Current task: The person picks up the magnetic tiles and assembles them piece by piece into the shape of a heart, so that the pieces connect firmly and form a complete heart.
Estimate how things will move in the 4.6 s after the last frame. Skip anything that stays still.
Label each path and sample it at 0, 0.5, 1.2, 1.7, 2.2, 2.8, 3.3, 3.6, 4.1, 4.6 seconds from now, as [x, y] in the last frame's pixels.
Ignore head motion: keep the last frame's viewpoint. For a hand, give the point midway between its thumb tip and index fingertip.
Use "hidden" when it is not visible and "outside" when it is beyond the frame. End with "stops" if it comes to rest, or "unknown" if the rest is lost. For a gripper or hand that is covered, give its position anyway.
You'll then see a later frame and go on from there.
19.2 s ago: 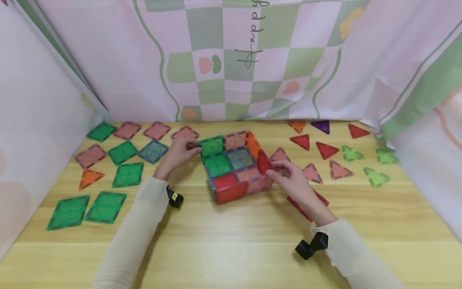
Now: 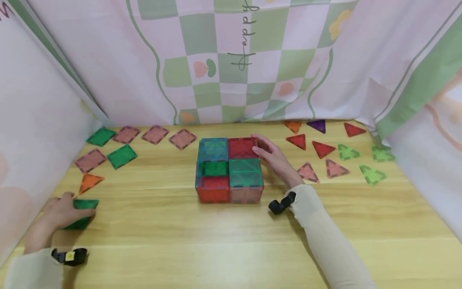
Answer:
multicolored magnetic tile box: [230, 169] [230, 169] [230, 169] [230, 169] [230, 169] [230, 169] [228, 169] [229, 165] [232, 144] [234, 132]
red square magnetic tile: [243, 148] [243, 148] [243, 148] [243, 148] [243, 148] [243, 148] [241, 147] [242, 145] [243, 124] [243, 113]
blue square magnetic tile: [213, 149] [213, 149] [213, 149] [213, 149] [213, 149] [213, 149] [212, 148] [213, 146] [217, 125] [219, 114]
green square magnetic tile: [246, 173] [246, 173] [246, 173] [246, 173] [246, 173] [246, 173] [245, 172] [246, 170] [247, 143] [246, 130]
green square magnetic tile: [80, 214] [104, 204] [139, 182] [179, 167] [215, 171] [214, 173] [211, 173] [212, 170] [217, 144] [220, 131]
left hand: [93, 201] [117, 196] [155, 176] [195, 165] [230, 169] [227, 171] [215, 171] [217, 168] [221, 145] [223, 134]
right hand: [263, 142] [263, 141] [263, 141] [263, 141] [263, 141] [263, 141] [263, 156] [261, 168] [262, 145] [263, 135]

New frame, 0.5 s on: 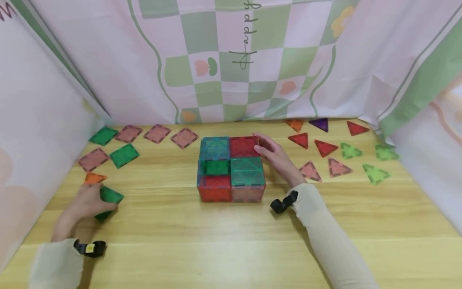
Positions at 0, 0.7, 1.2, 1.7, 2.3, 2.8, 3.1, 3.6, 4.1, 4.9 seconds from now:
multicolored magnetic tile box: [231, 169] [231, 169] [231, 169] [231, 169] [231, 169] [229, 168] [231, 164] [233, 143] [236, 131] [235, 131]
red square magnetic tile: [245, 147] [245, 147] [245, 147] [245, 147] [245, 147] [243, 146] [244, 144] [245, 123] [245, 112] [245, 112]
blue square magnetic tile: [215, 148] [215, 148] [215, 148] [215, 148] [215, 148] [214, 147] [215, 145] [219, 124] [220, 113] [221, 113]
green square magnetic tile: [248, 171] [248, 171] [248, 171] [248, 171] [248, 171] [247, 171] [247, 169] [248, 142] [248, 129] [248, 128]
green square magnetic tile: [106, 202] [141, 181] [181, 166] [216, 170] [215, 172] [212, 172] [214, 169] [219, 143] [221, 130] [222, 130]
left hand: [120, 195] [157, 175] [197, 164] [231, 168] [229, 170] [217, 170] [219, 167] [223, 144] [225, 133] [225, 133]
right hand: [265, 140] [265, 140] [265, 140] [264, 140] [265, 140] [265, 155] [263, 167] [264, 144] [265, 134] [281, 160]

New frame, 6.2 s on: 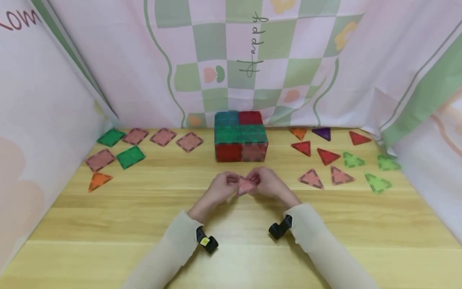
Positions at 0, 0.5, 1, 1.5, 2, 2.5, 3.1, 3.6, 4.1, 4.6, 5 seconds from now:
pink triangle magnetic tile: [245, 186] [242, 185] [236, 187] stops
pink triangle magnetic tile: [311, 179] [311, 179] [311, 179] [309, 177] [300, 182] [285, 179] [245, 180] stops
pink triangle magnetic tile: [340, 177] [340, 177] [340, 177] [340, 177] [340, 177] [340, 177] [340, 177] [340, 177] [340, 177] [337, 179] [325, 181]
right hand: [258, 187] [255, 187] [262, 184] [313, 174] [305, 181] [289, 181] [254, 177] [260, 179] [326, 167] [343, 177] [335, 176]

